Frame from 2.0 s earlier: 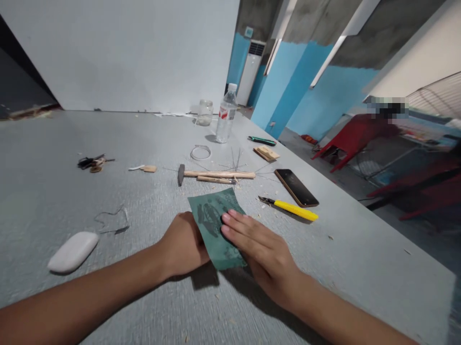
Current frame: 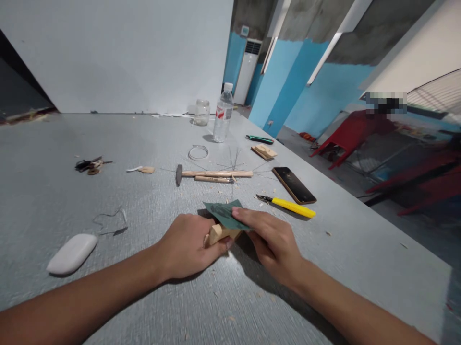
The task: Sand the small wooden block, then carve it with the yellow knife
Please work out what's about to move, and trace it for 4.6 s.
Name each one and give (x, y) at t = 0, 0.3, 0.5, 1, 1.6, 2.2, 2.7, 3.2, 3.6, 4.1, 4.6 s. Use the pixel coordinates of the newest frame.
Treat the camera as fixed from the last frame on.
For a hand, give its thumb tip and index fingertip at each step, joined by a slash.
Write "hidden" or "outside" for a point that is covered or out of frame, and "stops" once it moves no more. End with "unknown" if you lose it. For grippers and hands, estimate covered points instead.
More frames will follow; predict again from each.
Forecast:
small wooden block: (222, 233) (222, 234) (215, 241) (215, 241) (222, 213) (221, 205) (222, 209) (222, 221) (229, 232) (224, 230) (224, 235)
green sandpaper sheet: (227, 215) (226, 214) (225, 221) (225, 222) (241, 203) stops
yellow utility knife: (289, 206) (289, 206) (289, 206) (289, 206) (289, 206) (280, 204) (258, 230) (262, 254) (251, 274) (251, 267) (254, 281)
left hand: (229, 240)/(218, 245) (230, 239)/(218, 244) (227, 243)/(218, 247) (229, 245)/(216, 248) (225, 222)/(225, 204) (220, 209)/(228, 198) (221, 214)/(228, 208) (231, 236)/(231, 222) (246, 282)/(251, 237) (244, 251)/(229, 249) (243, 268)/(226, 254)
right hand: (252, 230)/(234, 215) (252, 231)/(233, 216) (252, 238)/(231, 223) (251, 239)/(230, 223) (256, 205)/(250, 189) (270, 203)/(272, 203) (240, 232)/(247, 228) (245, 231)/(239, 241) (236, 254)/(237, 280) (235, 246)/(235, 267) (238, 253)/(240, 281)

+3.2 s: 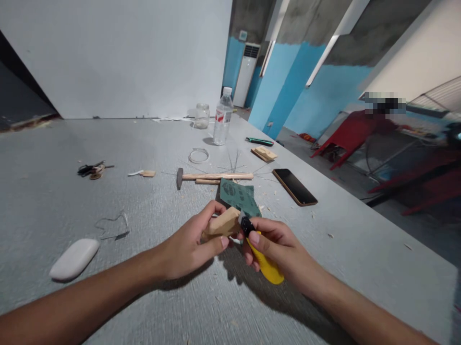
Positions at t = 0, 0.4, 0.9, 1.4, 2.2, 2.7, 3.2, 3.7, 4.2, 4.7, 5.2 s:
small wooden block: (223, 224) (229, 235) (224, 233) (225, 238) (219, 239) (231, 239) (230, 239) (229, 247) (229, 239) (229, 244) (226, 240)
yellow utility knife: (262, 257) (252, 278) (252, 271) (255, 284) (256, 273) (253, 290) (255, 288) (258, 292) (256, 277) (258, 288) (258, 284)
left hand: (231, 239)/(232, 224) (247, 286)/(252, 240) (245, 254)/(230, 253) (243, 271)/(227, 258) (241, 247)/(224, 253) (242, 280)/(241, 221) (244, 282)/(239, 238) (248, 300)/(238, 248) (249, 266)/(233, 253) (250, 291)/(232, 253) (249, 275)/(236, 242)
right hand: (245, 234)/(239, 244) (237, 258)/(238, 283) (236, 249)/(236, 270) (238, 256)/(241, 285) (243, 242)/(238, 264) (236, 264)/(237, 292) (235, 269)/(237, 293) (235, 271)/(241, 297) (237, 257)/(243, 281) (236, 266)/(242, 291) (240, 253)/(243, 283)

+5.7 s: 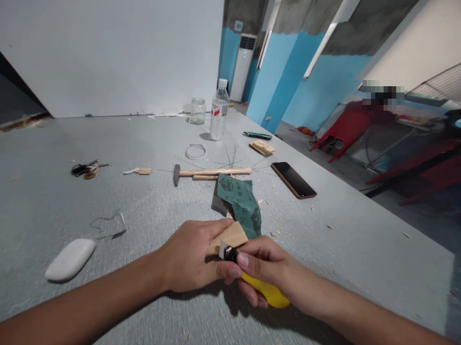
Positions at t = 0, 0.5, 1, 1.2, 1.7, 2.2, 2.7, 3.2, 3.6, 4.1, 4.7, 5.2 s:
small wooden block: (228, 239) (229, 245) (230, 240) (230, 239) (227, 240) (225, 237) (227, 240) (226, 241) (226, 241) (226, 242) (226, 245) (228, 248)
yellow utility knife: (256, 281) (258, 290) (257, 284) (256, 282) (256, 287) (255, 285) (254, 286) (251, 281) (252, 300) (249, 287) (247, 294) (247, 302)
left hand: (249, 274)/(227, 254) (247, 295)/(238, 247) (249, 278)/(232, 257) (247, 270)/(230, 255) (242, 285)/(239, 224) (243, 280)/(235, 222) (242, 286)/(234, 226) (244, 306)/(239, 228) (241, 269)/(236, 227) (239, 267)/(237, 226) (240, 269)/(239, 231) (240, 273)/(239, 233)
right hand: (236, 254)/(235, 286) (235, 261)/(230, 302) (237, 253)/(233, 290) (236, 251)/(231, 286) (236, 257)/(231, 296) (234, 264)/(231, 273) (231, 266)/(225, 280) (237, 299)/(227, 292) (229, 273)/(237, 299) (228, 310)/(240, 302) (227, 326)/(235, 309) outside/(239, 326)

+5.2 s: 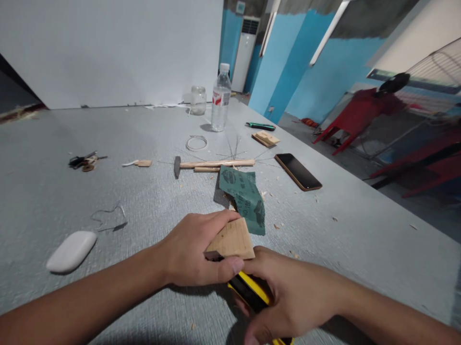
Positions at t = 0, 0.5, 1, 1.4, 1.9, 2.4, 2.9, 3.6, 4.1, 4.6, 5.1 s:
small wooden block: (231, 241) (231, 239) (230, 236) (231, 236) (227, 228) (227, 227) (230, 233) (231, 233) (230, 229) stops
yellow utility knife: (252, 294) (251, 289) (249, 294) (249, 291) (254, 278) (263, 279) (258, 276) (259, 275) (259, 269) (260, 266) (260, 266)
left hand: (244, 266)/(243, 226) (243, 263)/(243, 226) (244, 258)/(243, 224) (242, 259)/(243, 224) (244, 259)/(240, 218) (248, 264)/(240, 221) (250, 280)/(243, 223) (243, 279)/(241, 217) (242, 274)/(242, 215) (241, 266)/(242, 219) (243, 265)/(241, 219)
right hand: outside/(243, 317) (242, 344)/(244, 306) outside/(241, 323) outside/(241, 313) (230, 262)/(239, 282) (236, 252)/(235, 281) (244, 280)/(230, 275) (246, 285)/(238, 279) (246, 281)/(241, 278) (248, 268)/(238, 279) (244, 263)/(232, 281)

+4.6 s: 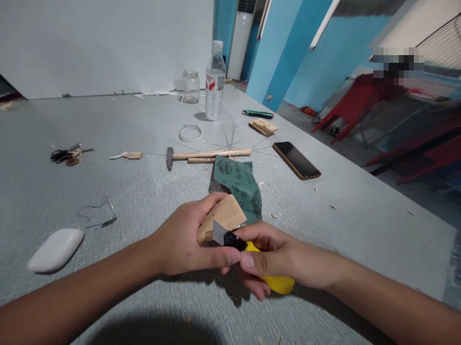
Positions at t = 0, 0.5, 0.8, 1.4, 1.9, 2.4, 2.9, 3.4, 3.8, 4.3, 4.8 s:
small wooden block: (222, 218) (225, 219) (225, 221) (225, 221) (229, 225) (229, 223) (228, 226) stops
left hand: (236, 259)/(238, 211) (238, 258)/(237, 210) (242, 259)/(237, 212) (243, 260)/(238, 219) (246, 263)/(234, 229) (246, 254)/(237, 225) (245, 267)/(239, 220) (244, 272)/(241, 217) (245, 274)/(241, 220) (246, 273)/(241, 224) (245, 274)/(241, 224)
right hand: (242, 262)/(233, 272) (238, 257)/(226, 275) (236, 260)/(223, 277) (236, 261)/(224, 275) (235, 261)/(222, 277) (235, 255)/(221, 274) (234, 264)/(222, 281) (232, 267)/(219, 282) stops

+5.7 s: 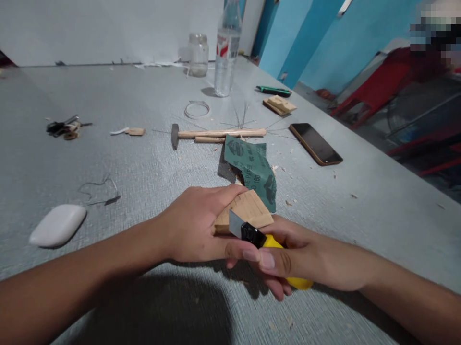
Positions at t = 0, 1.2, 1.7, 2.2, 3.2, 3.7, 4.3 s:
left hand: (268, 259)/(255, 210) (269, 258)/(254, 210) (261, 232)/(249, 199) (260, 271)/(255, 198) (263, 254)/(254, 198) (265, 259)/(256, 202) (266, 246)/(251, 207)
right hand: (250, 258)/(234, 268) (248, 253)/(232, 267) (250, 228)/(241, 260) (253, 246)/(241, 282) (253, 228)/(234, 274) (251, 230)/(232, 270) (253, 221)/(234, 268)

